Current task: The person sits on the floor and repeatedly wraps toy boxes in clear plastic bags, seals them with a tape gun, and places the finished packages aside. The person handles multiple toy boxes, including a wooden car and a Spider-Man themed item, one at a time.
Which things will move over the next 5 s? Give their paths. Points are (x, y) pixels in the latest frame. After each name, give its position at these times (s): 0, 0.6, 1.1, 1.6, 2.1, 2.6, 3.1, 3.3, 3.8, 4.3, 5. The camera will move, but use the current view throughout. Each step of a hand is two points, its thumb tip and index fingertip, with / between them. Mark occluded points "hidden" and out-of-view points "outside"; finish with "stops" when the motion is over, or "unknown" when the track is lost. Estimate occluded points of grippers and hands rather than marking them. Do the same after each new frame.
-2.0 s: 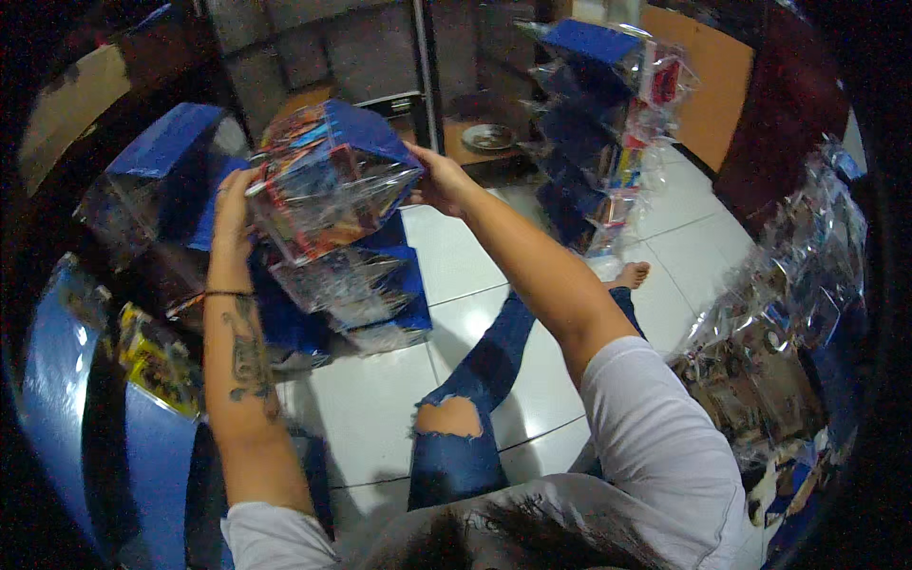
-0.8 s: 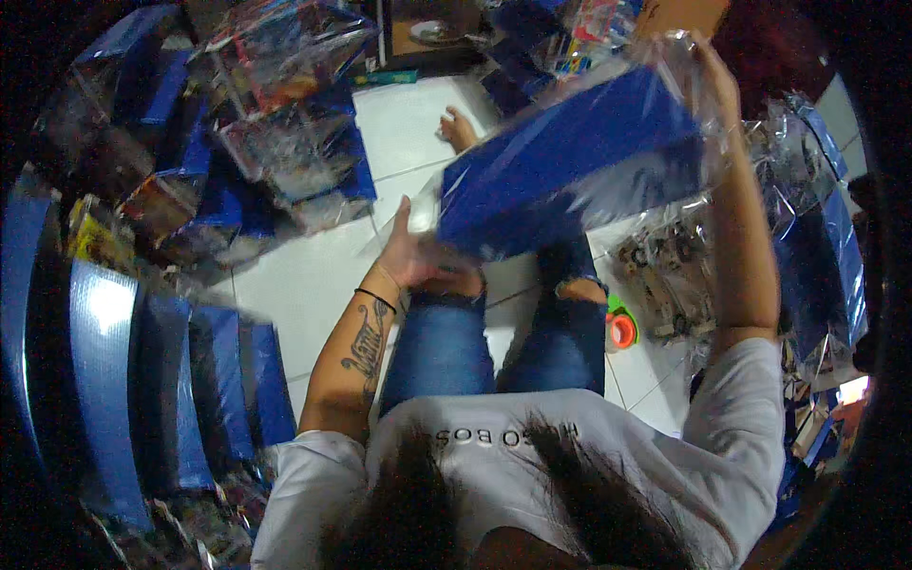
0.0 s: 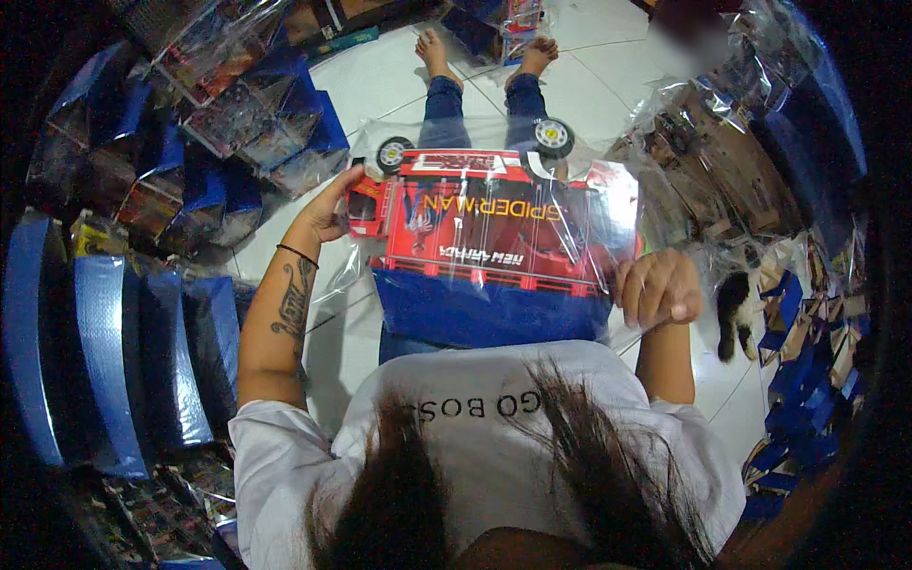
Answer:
red Spider-Man toy truck in clear plastic bag: (496, 235) (478, 200) (481, 199) (563, 120) (511, 147) (453, 150) (441, 156) (442, 153) (450, 159) (492, 151) (495, 163)
left hand: (349, 164)/(379, 180) (351, 270)/(303, 171) (227, 160)/(256, 150) (375, 154)/(322, 108) (423, 118)/(437, 132) (308, 147)/(336, 138) (305, 160)/(334, 148) (307, 159)/(337, 146) (308, 159)/(339, 145) (344, 147)/(387, 136) (415, 170)/(434, 142)
right hand: (680, 315)/(671, 313) (699, 133)/(653, 134) (737, 111)/(722, 117) outside (434, 129)/(429, 100) (512, 88)/(517, 87) (586, 160)/(551, 165) (586, 154)/(556, 168) (573, 155)/(558, 181) (604, 36)/(604, 30) (595, 23)/(599, 7)

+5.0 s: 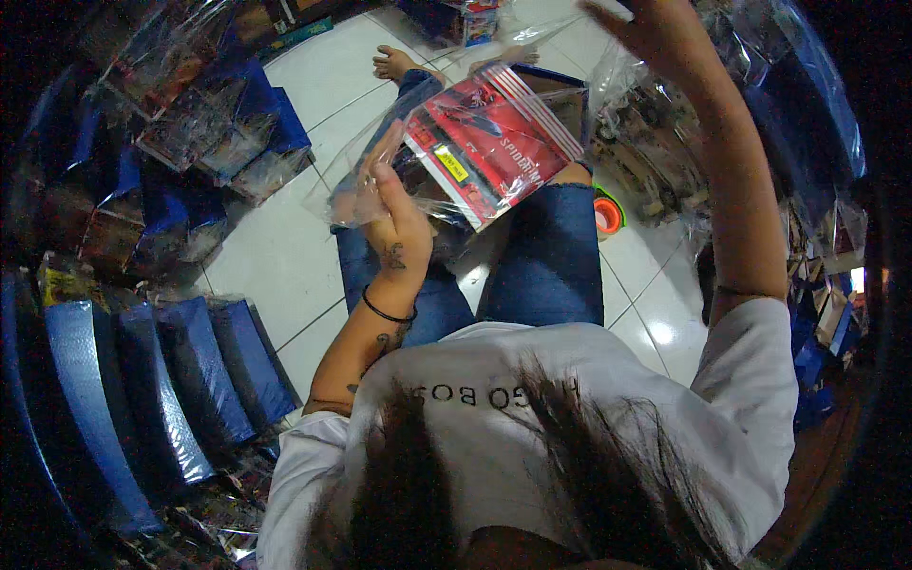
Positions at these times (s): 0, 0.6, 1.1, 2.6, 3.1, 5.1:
green and orange tape dispenser: (607, 212) (607, 212) (607, 212) (477, 40) (622, 183) (601, 223)
left hand: (386, 166)/(403, 133) (536, 197)/(482, 122) (550, 203)/(492, 120) (526, 202)/(524, 170) (534, 193)/(520, 179) (528, 225)/(535, 174)
right hand: outside (527, 95)/(503, 80) (546, 153)/(517, 124) (469, 22)/outside (655, 209)/(649, 144) (461, 94)/(460, 80)

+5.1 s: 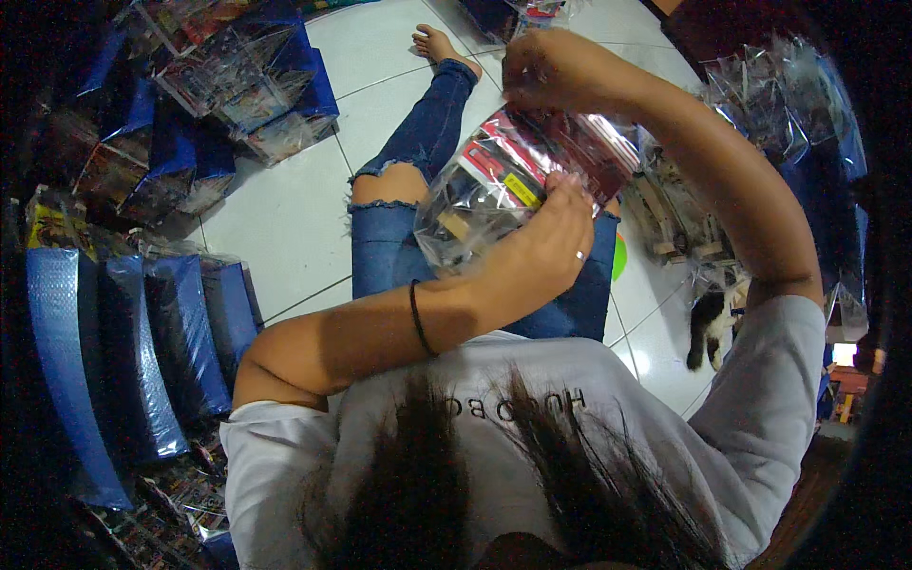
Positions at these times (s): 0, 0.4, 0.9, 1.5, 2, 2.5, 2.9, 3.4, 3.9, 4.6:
red Spider-Man toy truck in clear plastic bag: (520, 178) (534, 189) (539, 167) (495, 74) (486, 172) (471, 182) (473, 182) (484, 177) (477, 179) (472, 177)
green and orange tape dispenser: (618, 258) (618, 258) (618, 258) (618, 258) (618, 258) (618, 258) (620, 257) (620, 256) (695, 158) (505, 98)
left hand: (562, 251)/(581, 202) (572, 264)/(593, 218) (455, 224)/(467, 207) outside (289, 163)/(293, 187) (503, 172)/(486, 136) (497, 158)/(486, 145) (496, 157)/(474, 161) (485, 165)/(480, 165) (500, 154)/(493, 155)
right hand: (521, 102)/(521, 86) (530, 96)/(523, 82) (556, 114)/(555, 59) (568, 196)/(572, 173) (617, 132)/(615, 118) (526, 162)/(527, 151) (502, 149)/(510, 145) (605, 257)/(616, 260) (709, 188)/(722, 166) (514, 93)/(504, 82)

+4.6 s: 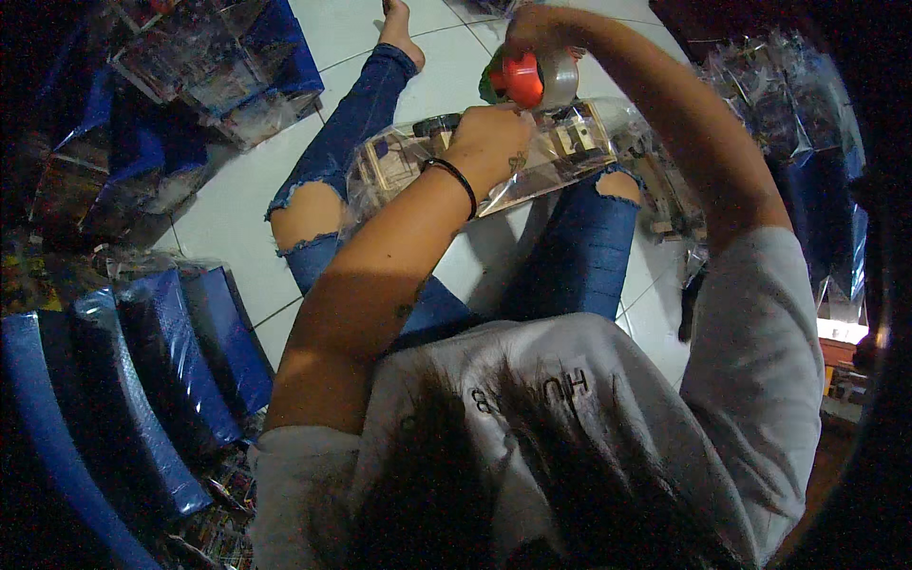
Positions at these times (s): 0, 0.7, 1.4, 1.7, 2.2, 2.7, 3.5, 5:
red Spider-Man toy truck in clear plastic bag: (484, 160) (487, 159) (488, 162) (480, 158) (549, 182) (583, 190) (584, 168) (583, 166)
green and orange tape dispenser: (527, 77) (550, 247) (625, 234) (633, 235) (633, 235) (633, 235) (633, 235) (621, 225)
left hand: (517, 136)/(506, 136) (514, 131)/(492, 130) (521, 112)/(496, 119) (501, 92)/(482, 120) (531, 191)/(520, 170) (551, 306)/(596, 251) (547, 311)/(616, 198) (562, 301)/(611, 190)
right hand: (528, 70)/(516, 57) (548, 269)/(553, 230) (623, 241)/(645, 236) (486, 191)/(551, 164) (575, 121)/(530, 127) (586, 84)/(589, 7) (576, 96)/(636, 21) (622, 219)/(639, 215)

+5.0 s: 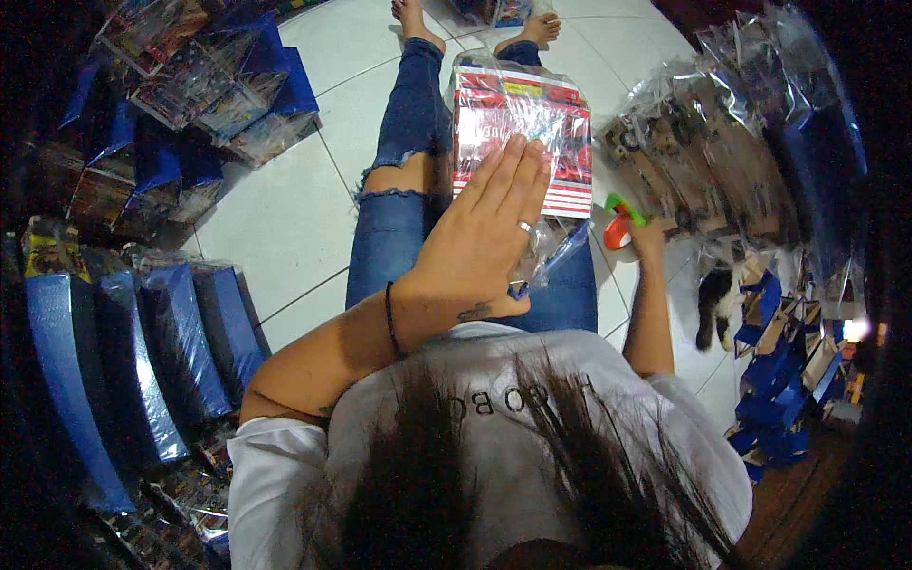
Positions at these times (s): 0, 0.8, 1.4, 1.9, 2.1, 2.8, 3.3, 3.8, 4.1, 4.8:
red Spider-Man toy truck in clear plastic bag: (522, 150) (521, 181) (496, 138) (495, 160) (495, 82) (514, 160) (518, 168) (527, 168) (529, 157) (527, 174)
green and orange tape dispenser: (621, 224) (515, 99) (585, 172) (606, 233) (614, 248) (614, 248) (614, 248) (614, 248) (614, 248) (610, 238)
left hand: (519, 292)/(550, 169) (514, 295)/(538, 170) (482, 289)/(511, 172) (546, 158)/(540, 114) (550, 47)/(476, 36) (487, 160)/(438, 121) (470, 154)/(443, 114) (479, 151)/(428, 87) (517, 259)/(518, 94) (532, 278)/(561, 181)
right hand: (623, 217)/(642, 212) (565, 127)/(497, 90) (615, 193)/(581, 172) (618, 235)/(619, 231) (632, 201)/(647, 186) (599, 81)/(547, 89) (663, 135)/(610, 107) (561, 22)/outside (527, 222)/(518, 115) (617, 241)/(644, 248)

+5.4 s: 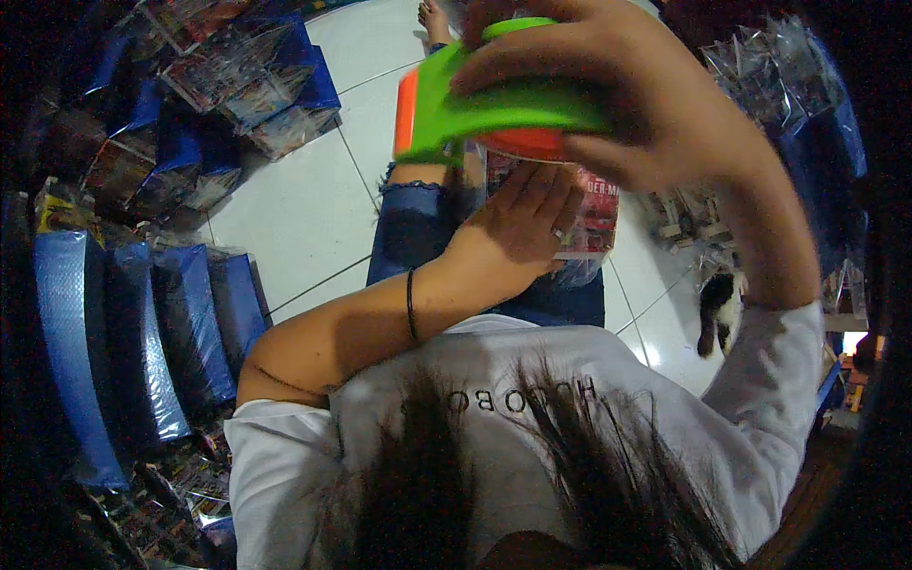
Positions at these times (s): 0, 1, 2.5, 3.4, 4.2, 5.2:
red Spider-Man toy truck in clear plastic bag: (549, 207) (544, 155) (462, 59) (448, 162) (452, 165) (430, 169)
green and orange tape dispenser: (506, 97) (635, 154) (626, 250) stops
left hand: (550, 266)/(576, 182) (533, 240)/(566, 165) (524, 195)/(532, 131) (427, 181)/(412, 176) (415, 164)/(405, 169) (404, 115)/(400, 115)
right hand: (533, 148)/(488, 68) (644, 166)/(617, 147) (553, 19)/(517, 25) (442, 51)/(443, 37) (453, 118)/(458, 108) (432, 105)/(420, 89)

